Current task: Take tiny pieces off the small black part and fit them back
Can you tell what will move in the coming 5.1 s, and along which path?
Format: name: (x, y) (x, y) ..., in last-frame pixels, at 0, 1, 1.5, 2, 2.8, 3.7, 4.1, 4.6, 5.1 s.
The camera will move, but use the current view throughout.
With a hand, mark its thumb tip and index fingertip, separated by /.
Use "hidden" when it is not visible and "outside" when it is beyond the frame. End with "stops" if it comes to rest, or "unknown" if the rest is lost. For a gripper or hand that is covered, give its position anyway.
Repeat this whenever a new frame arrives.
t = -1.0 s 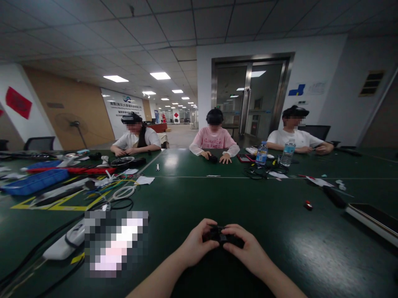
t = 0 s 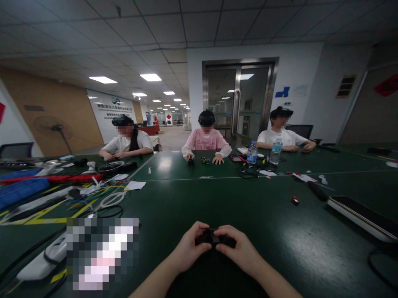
tiny dark gray piece: (215, 238) (213, 238) (213, 238) (213, 239) (215, 238) (225, 224) (230, 218) (234, 216) (221, 227)
right hand: (218, 248)/(213, 236) (218, 247)/(213, 235) (218, 248)/(212, 238) (218, 249)/(213, 239) (218, 248)/(213, 239) (226, 229)/(224, 218) (232, 221)/(230, 214) (236, 217)/(234, 212) (223, 232)/(220, 224)

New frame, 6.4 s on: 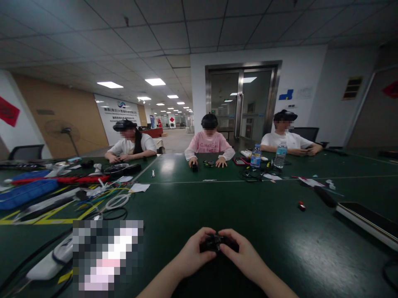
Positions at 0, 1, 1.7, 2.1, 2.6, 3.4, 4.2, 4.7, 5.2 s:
tiny dark gray piece: (218, 239) (218, 242) (218, 241) (218, 241) (218, 241) (218, 241) (218, 243) (218, 244) (227, 233)
right hand: (221, 246)/(217, 236) (224, 255)/(219, 231) (224, 251)/(219, 232) (223, 251)/(220, 231) (223, 251)/(222, 240) (224, 250)/(220, 235) (223, 253)/(216, 239) (222, 254)/(216, 244) (227, 239)/(224, 232)

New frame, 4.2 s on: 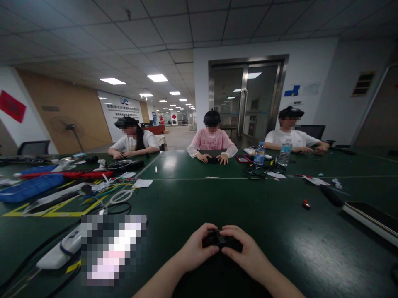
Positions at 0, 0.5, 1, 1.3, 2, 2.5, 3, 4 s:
tiny dark gray piece: (221, 239) (221, 240) (230, 230) (239, 219) (252, 215) (232, 223) (219, 238) (219, 241)
right hand: (226, 249)/(219, 235) (225, 250)/(219, 240) (230, 235)/(227, 228) (241, 221)/(240, 213) (255, 214)/(250, 210) (234, 228)/(231, 220) (224, 246)/(217, 238) (225, 247)/(219, 233)

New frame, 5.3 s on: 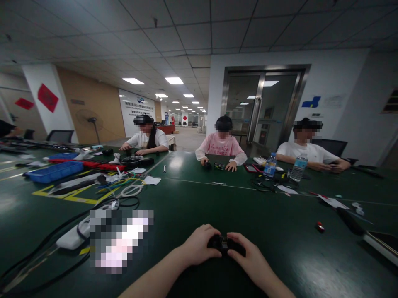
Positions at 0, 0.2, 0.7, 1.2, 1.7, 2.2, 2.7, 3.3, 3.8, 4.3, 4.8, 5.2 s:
tiny dark gray piece: (225, 244) (223, 249) (223, 248) (224, 249) (224, 248) (223, 247) (224, 248) (224, 248) (223, 248) (224, 248) (225, 244) (236, 238)
left hand: (220, 259)/(222, 237) (217, 262)/(222, 235) (216, 257)/(221, 239) (215, 257)/(221, 240) (216, 256)/(221, 239) (216, 255)/(221, 239) (217, 255)/(221, 238) (217, 255)/(221, 238) (217, 256)/(222, 236) (217, 256)/(221, 236) (217, 256)/(222, 237) (215, 252)/(219, 234)
right hand: (230, 251)/(226, 235) (231, 255)/(226, 239) (226, 256)/(222, 243) (227, 258)/(222, 246) (227, 257)/(222, 245) (226, 258)/(222, 245) (226, 257)/(222, 245) (226, 257)/(222, 245) (225, 256)/(222, 247) (226, 256)/(222, 247) (228, 250)/(225, 242) (238, 242)/(235, 235)

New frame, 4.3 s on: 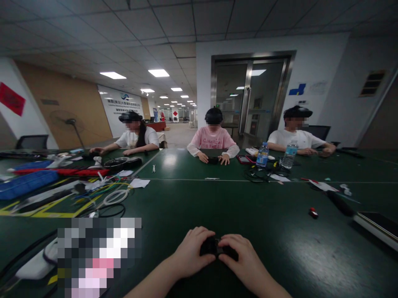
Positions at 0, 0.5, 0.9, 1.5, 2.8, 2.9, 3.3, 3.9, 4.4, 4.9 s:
small black plastic part: (213, 246) (213, 245) (212, 240) (213, 235) (216, 242) (217, 242) (218, 243) (215, 245) stops
tiny dark gray piece: (220, 248) (221, 245) (232, 236) (253, 220) (252, 222) (251, 221) (234, 233) (221, 246) stops
left hand: (213, 259)/(217, 236) (212, 259)/(217, 237) (211, 255)/(213, 235) (214, 249)/(214, 228) (218, 260)/(218, 235) (218, 260)/(218, 235) stops
right hand: (222, 257)/(218, 248) (224, 251)/(220, 242) (234, 241)/(231, 233) (257, 221)/(253, 216) (255, 224)/(252, 219) (253, 225)/(250, 221) (235, 238)/(233, 227) (223, 253)/(217, 243) (226, 254)/(220, 239) (224, 256)/(219, 249)

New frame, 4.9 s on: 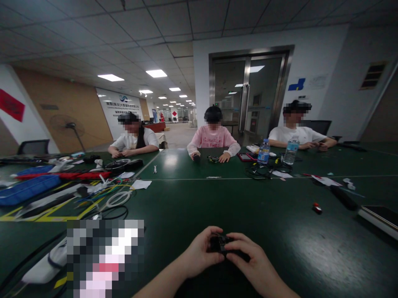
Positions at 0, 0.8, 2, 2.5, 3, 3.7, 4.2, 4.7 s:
right hand: (229, 254)/(223, 248) (229, 254)/(224, 238) (231, 251)/(226, 236) (230, 252)/(224, 243) (230, 253)/(224, 243) (227, 252)/(224, 245) stops

